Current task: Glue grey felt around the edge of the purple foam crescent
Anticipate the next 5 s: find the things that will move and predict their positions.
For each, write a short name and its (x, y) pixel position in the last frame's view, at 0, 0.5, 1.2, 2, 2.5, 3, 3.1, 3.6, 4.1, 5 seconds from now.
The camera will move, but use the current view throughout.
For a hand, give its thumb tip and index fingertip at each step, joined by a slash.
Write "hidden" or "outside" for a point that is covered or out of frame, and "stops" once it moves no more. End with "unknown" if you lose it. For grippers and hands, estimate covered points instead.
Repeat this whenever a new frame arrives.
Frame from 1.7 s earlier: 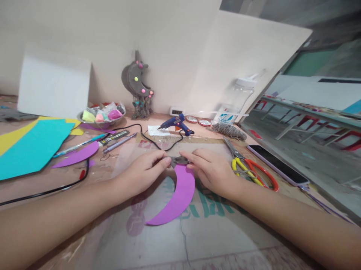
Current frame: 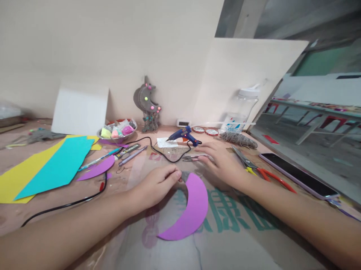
purple foam crescent with grey-wrapped tip: (195, 210) (194, 207) (186, 205) (188, 216) (188, 217) (188, 202) (187, 197) (186, 197) (186, 190) (183, 187)
grey yarn strand: hidden (185, 172) (189, 173) (190, 179) (190, 178) hidden hidden hidden hidden hidden
left hand: (180, 172)/(175, 184) (179, 170)/(175, 183) (181, 172)/(179, 181) (183, 181)/(180, 189) (184, 180)/(180, 189) (181, 169)/(178, 176) (178, 165)/(176, 173) (180, 166)/(176, 175) (181, 167)/(175, 176) (178, 165)/(176, 174)
right hand: (198, 157)/(193, 152) (191, 174)/(190, 175) (191, 170)/(196, 177) (192, 169)/(197, 175) (192, 169)/(196, 175) (201, 161)/(196, 157) (199, 164)/(195, 165) (192, 173)/(196, 183) (190, 174)/(197, 183) (188, 179)/(194, 185)

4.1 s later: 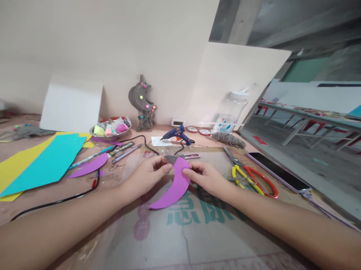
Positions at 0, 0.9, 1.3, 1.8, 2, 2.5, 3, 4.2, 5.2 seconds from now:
purple foam crescent with grey-wrapped tip: (178, 186) (175, 182) (183, 163) (188, 161) (186, 149) (193, 153) (192, 159) (190, 160) (182, 157)
blue hot glue gun: (178, 133) (178, 133) (178, 133) (178, 133) (178, 133) (178, 133) (178, 133) (173, 132) (216, 129)
left hand: (173, 164)/(168, 173) (171, 162)/(169, 170) (164, 152)/(168, 165) (172, 161)/(165, 172) (167, 155)/(164, 165) (170, 160)/(167, 170) (169, 159)/(164, 170) (169, 160)/(165, 171) (167, 156)/(160, 168)
right hand: (182, 171)/(189, 179) (180, 175)/(186, 181) (193, 169)/(195, 171) (191, 175)/(190, 176) (193, 164)/(197, 160) (192, 154)/(191, 161) (205, 139)/(207, 145) (177, 141)/(180, 141) (211, 136)/(209, 138)

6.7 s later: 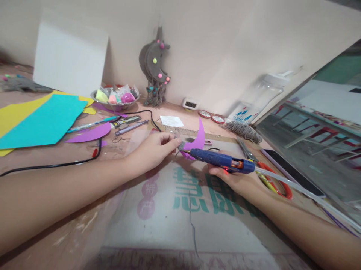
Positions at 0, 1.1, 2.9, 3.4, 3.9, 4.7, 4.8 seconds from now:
purple foam crescent with grey-wrapped tip: (198, 142) (200, 143) (201, 143) (199, 143) (198, 142) (207, 146) (207, 146)
blue hot glue gun: (221, 160) (223, 163) hidden hidden (228, 157) (251, 129) (258, 123)

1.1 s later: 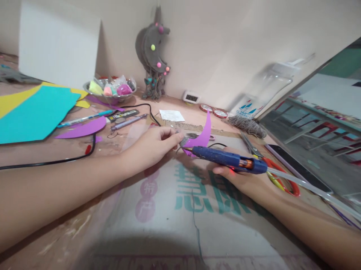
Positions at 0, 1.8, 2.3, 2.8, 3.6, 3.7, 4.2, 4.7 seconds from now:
purple foam crescent with grey-wrapped tip: (203, 139) (204, 139) (203, 139) (201, 138) (211, 143) (212, 142) (214, 142) (211, 139)
blue hot glue gun: (230, 160) hidden hidden (234, 153) (261, 123) (269, 116) (202, 91) (198, 97)

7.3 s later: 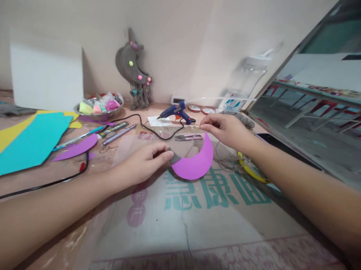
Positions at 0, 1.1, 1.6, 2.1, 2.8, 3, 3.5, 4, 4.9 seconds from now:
purple foam crescent with grey-wrapped tip: (199, 165) (210, 175) (206, 159) (205, 160) (191, 138) (194, 134) (191, 137) (194, 134) (196, 129)
grey yarn strand: (190, 139) (192, 142) (180, 150) (180, 152) hidden hidden hidden hidden hidden
left hand: (173, 153)/(165, 163) (174, 157)/(169, 166) (172, 150)/(166, 160) (172, 152)/(164, 161) (165, 137)/(158, 150) (166, 140)/(168, 146) (174, 155)/(176, 160) (171, 148)/(176, 146) (170, 143)/(170, 146)
right hand: (201, 126)/(202, 129) (203, 122)/(204, 127) (188, 142)/(175, 138) (181, 152)/(185, 151) (209, 120)/(194, 136) (187, 136)/(192, 148) (187, 137)/(191, 149) (188, 135)/(190, 146) (187, 138)/(191, 150)

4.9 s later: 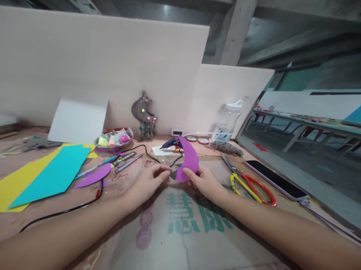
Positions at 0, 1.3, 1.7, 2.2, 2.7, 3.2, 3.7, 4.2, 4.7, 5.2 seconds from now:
purple foam crescent with grey-wrapped tip: (190, 161) (188, 159) (189, 157) (186, 161) (185, 161) (184, 168) (174, 199) (172, 198) (172, 201) (169, 201)
grey yarn strand: hidden hidden hidden hidden hidden hidden (174, 178) (175, 178) (176, 181) (174, 186)
left hand: (171, 172)/(171, 174) (170, 175)/(171, 181) (170, 174)/(170, 180) (173, 178)/(173, 176) (171, 175)/(173, 174) (170, 167)/(166, 179) (168, 166)/(165, 179) stops
right hand: (183, 168)/(187, 178) (180, 173)/(186, 184) (180, 172)/(187, 185) (179, 176)/(185, 186) (178, 177)/(185, 187) (185, 175)/(181, 173) (185, 175)/(180, 168) (177, 177)/(176, 174) (182, 173)/(181, 164) (177, 193)/(180, 177)

